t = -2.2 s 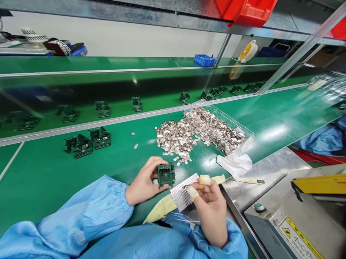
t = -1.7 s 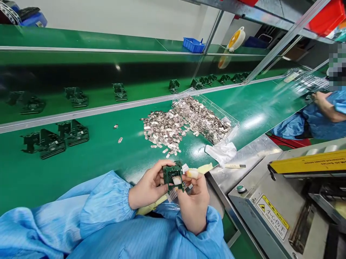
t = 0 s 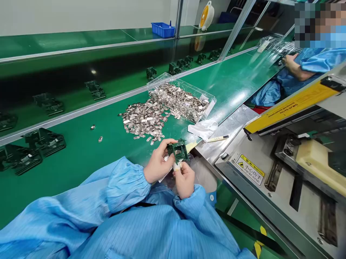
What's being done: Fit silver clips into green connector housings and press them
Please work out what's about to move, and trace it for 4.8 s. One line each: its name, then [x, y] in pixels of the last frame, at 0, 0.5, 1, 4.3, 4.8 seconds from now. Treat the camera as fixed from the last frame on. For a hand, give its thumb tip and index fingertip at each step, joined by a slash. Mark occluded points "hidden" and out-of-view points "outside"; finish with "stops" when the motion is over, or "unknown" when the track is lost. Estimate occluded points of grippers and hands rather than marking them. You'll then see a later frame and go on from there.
green connector housing: hidden hidden [331, 190] [210, 144] [136, 69]
left hand: [175, 154]/[176, 143] [176, 155]/[177, 143] [173, 151]/[173, 142] [202, 155]/[214, 140] [143, 75]/[133, 68]
right hand: [175, 165]/[174, 172] [176, 173]/[175, 176] [190, 170]/[186, 169] unknown

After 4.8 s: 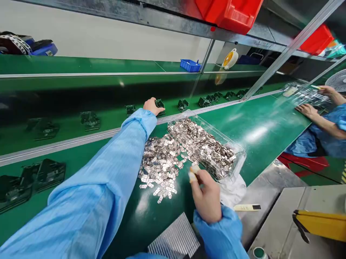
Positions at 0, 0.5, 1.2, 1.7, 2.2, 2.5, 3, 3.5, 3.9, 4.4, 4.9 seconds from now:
green connector housing: [130, 109] [133, 110] [97, 228] [129, 235] [150, 253] [150, 257] [151, 258] outside outside [183, 244] [195, 230]
green connector housing: [159, 106] [169, 106] stops
left hand: [165, 110]/[157, 101] [141, 113]/[134, 106] [106, 257]/[94, 199] [129, 256]/[132, 219] outside/[151, 232] outside/[152, 234] outside/[153, 237] outside/[152, 240] outside/[153, 256] [185, 257]/[182, 226] [191, 237]/[192, 213]
right hand: [192, 177]/[188, 175] [186, 166]/[184, 165] [191, 245]/[190, 232] outside outside outside/[153, 255] outside outside outside outside [185, 255]/outside

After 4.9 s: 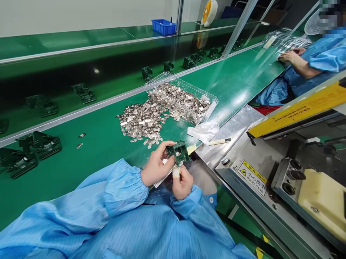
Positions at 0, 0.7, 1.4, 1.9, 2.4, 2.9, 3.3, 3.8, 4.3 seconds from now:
green connector housing: outside outside outside outside outside outside outside outside [228, 178]
green connector housing: [178, 153] [175, 154] [174, 156] [175, 158] [177, 161] [176, 168] [222, 191] outside outside
left hand: [175, 158]/[175, 145] [173, 156]/[172, 144] [173, 161]/[173, 147] [173, 160]/[174, 150] [172, 163]/[175, 152] [174, 169]/[176, 157] [216, 192]/[223, 179] outside [237, 190]/[237, 166]
right hand: [174, 171]/[175, 180] [187, 180]/[179, 178] [192, 172]/[190, 162] [189, 170]/[184, 167] [177, 163]/[176, 162] [191, 169]/[191, 161] [220, 205]/[236, 178] unknown

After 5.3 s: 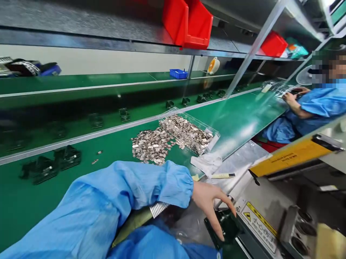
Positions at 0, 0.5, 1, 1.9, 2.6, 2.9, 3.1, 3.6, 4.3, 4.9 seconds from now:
green connector housing: [124, 114] [124, 114] [124, 114] [129, 173] [134, 174] [152, 177] [153, 179] [155, 180] [154, 187] [166, 193]

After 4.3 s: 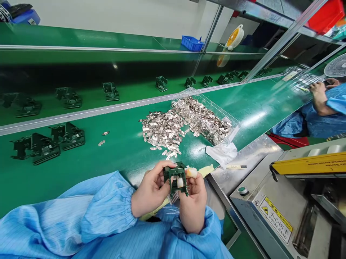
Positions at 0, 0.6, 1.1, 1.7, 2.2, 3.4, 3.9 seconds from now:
green connector housing: [176, 179] [184, 182] [195, 174] [195, 173] [194, 174] [230, 225] hidden
left hand: [176, 179]/[176, 169] [191, 186]/[187, 173] [198, 177]/[197, 165] [198, 176]/[196, 164] [195, 176]/[194, 164] [244, 240]/[250, 218] outside
right hand: [176, 180]/[183, 174] [207, 195]/[207, 188] [192, 188]/[188, 195] [191, 197]/[187, 197] [213, 200]/[208, 195] outside/[267, 224] unknown

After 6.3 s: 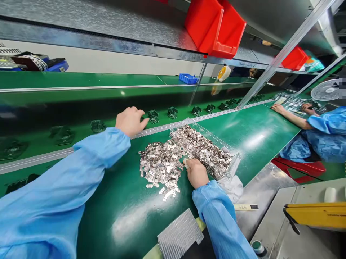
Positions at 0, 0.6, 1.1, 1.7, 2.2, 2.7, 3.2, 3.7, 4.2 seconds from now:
green connector housing: [135, 122] [126, 210] [160, 209] [183, 230] [184, 233] [184, 237] [182, 245] [192, 222] [201, 219]
left hand: [147, 123]/[142, 119] [121, 235]/[117, 186] [159, 232]/[154, 199] [183, 250]/[177, 217] [183, 249]/[180, 221] [180, 242]/[180, 222] [176, 250]/[179, 228] [195, 229]/[188, 209] [199, 223]/[197, 206]
right hand: [190, 168]/[182, 165] [198, 188]/[195, 182] [187, 244]/[185, 236] [201, 247]/[197, 249] [193, 251]/[188, 237] [189, 247]/[187, 239] [180, 248]/[190, 250] [199, 253]/[193, 254] [195, 244]/outside

